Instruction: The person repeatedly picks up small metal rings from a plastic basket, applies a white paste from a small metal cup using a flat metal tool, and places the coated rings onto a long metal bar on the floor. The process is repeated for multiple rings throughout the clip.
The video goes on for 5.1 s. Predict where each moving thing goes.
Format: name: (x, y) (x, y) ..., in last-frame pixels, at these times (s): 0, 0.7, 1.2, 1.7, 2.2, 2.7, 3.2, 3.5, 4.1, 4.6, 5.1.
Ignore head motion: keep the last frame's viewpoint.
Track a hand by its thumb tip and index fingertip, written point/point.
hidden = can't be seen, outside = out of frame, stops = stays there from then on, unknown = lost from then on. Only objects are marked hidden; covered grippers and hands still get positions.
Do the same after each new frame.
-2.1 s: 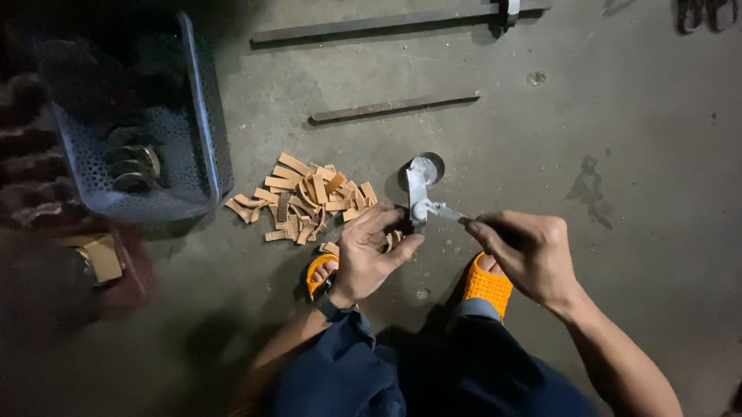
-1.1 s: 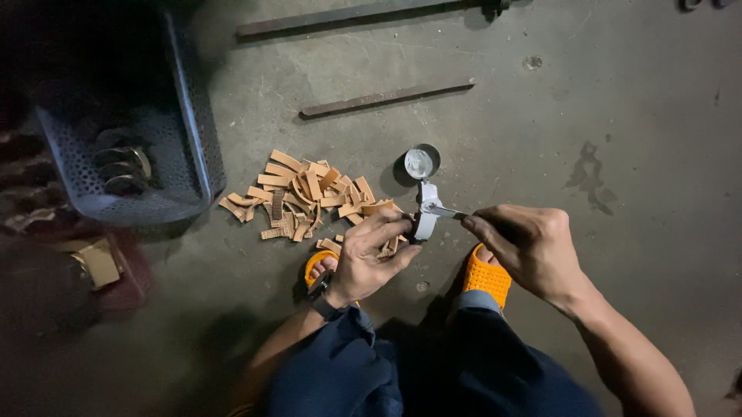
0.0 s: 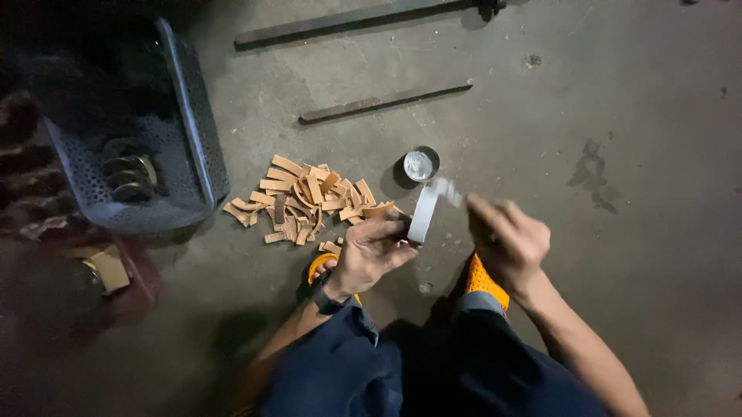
flat metal spatula: (457, 199) (509, 208) (503, 207) (434, 199) (433, 202) (448, 196) (434, 245) (436, 234) (439, 250) (444, 239) (467, 231)
curved metal clutch shoe: (422, 214) outside outside stops
curved metal clutch shoe: hidden hidden hidden hidden (63, 112) (118, 140) (394, 225) (399, 235) (405, 234) (414, 240) (431, 252)
left hand: (423, 253)/(417, 235) (475, 13)/(470, 6) (457, 33)/(461, 41) (70, 112)/(69, 115) (109, 100)/(102, 109) (160, 168)/(160, 170) (413, 260)/(400, 253) (419, 263)/(407, 251) (417, 262)/(407, 250) (415, 267)/(413, 258) (418, 281)/(420, 260)
right hand: (477, 210)/(469, 208) (515, 228)/(511, 226) (508, 227)/(502, 226) (445, 212)/(446, 205) (444, 218)/(445, 210) (466, 206)/(463, 206) (453, 251)/(448, 257) (450, 244)/(448, 250) (459, 261)/(458, 258) (470, 247)/(463, 247) (483, 241)/(479, 244)

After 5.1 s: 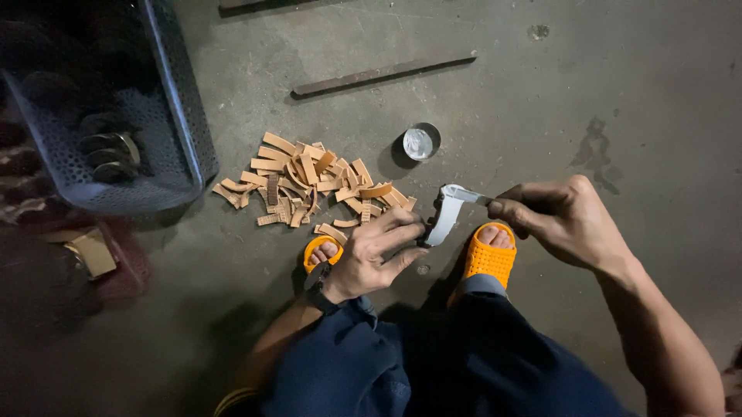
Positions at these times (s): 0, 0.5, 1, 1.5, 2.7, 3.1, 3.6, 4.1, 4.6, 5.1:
flat metal spatula: (477, 199) (465, 171) (468, 197) (480, 201) (457, 165) (471, 153) (436, 218) (440, 222) (440, 215) (447, 201)
curved metal clutch shoe: (444, 217) (423, 196) outside outside outside stops
curved metal clutch shoe: hidden hidden hidden hidden (3, 61) (249, 161) (411, 195) (398, 190) (406, 195) (418, 206)
left hand: (425, 252)/(427, 230) (422, 237)/(420, 225) (431, 21)/(424, 15) outside (38, 63)/(38, 64) (264, 175)/(276, 177) (425, 239)/(414, 221) (417, 230)/(406, 214) (416, 231)/(408, 216) (415, 238)/(413, 226)
right hand: (494, 210)/(489, 214) (483, 193)/(477, 184) (477, 212)/(476, 213) (487, 219)/(485, 216) (467, 179)/(469, 176) (487, 163)/(485, 160) (452, 224)/(451, 233) (463, 232)/(462, 230) (461, 223)/(461, 222) (468, 207)/(467, 214)

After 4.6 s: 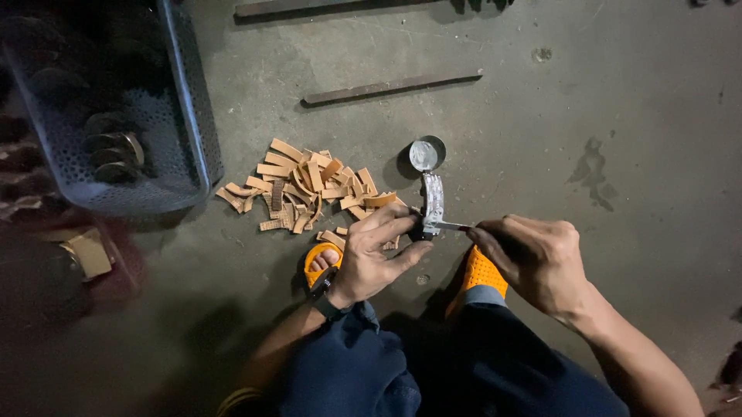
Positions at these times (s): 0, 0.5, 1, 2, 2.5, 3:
flat metal spatula: (454, 226) (463, 212) (469, 208) (469, 212) (471, 213) (441, 187)
curved metal clutch shoe: (432, 205) (442, 216) (445, 226) outside outside outside
left hand: (432, 240)/(425, 226) (430, 247)/(428, 236) (427, 257)/(427, 243) (435, 4)/(433, 8) (458, 10)/(451, 5) (106, 59)/(109, 66)
right hand: (475, 234)/(475, 234) (484, 218)/(482, 226) (483, 213)/(492, 233) (476, 233)/(474, 230) (479, 232)/(475, 235) (454, 207)/(452, 202)

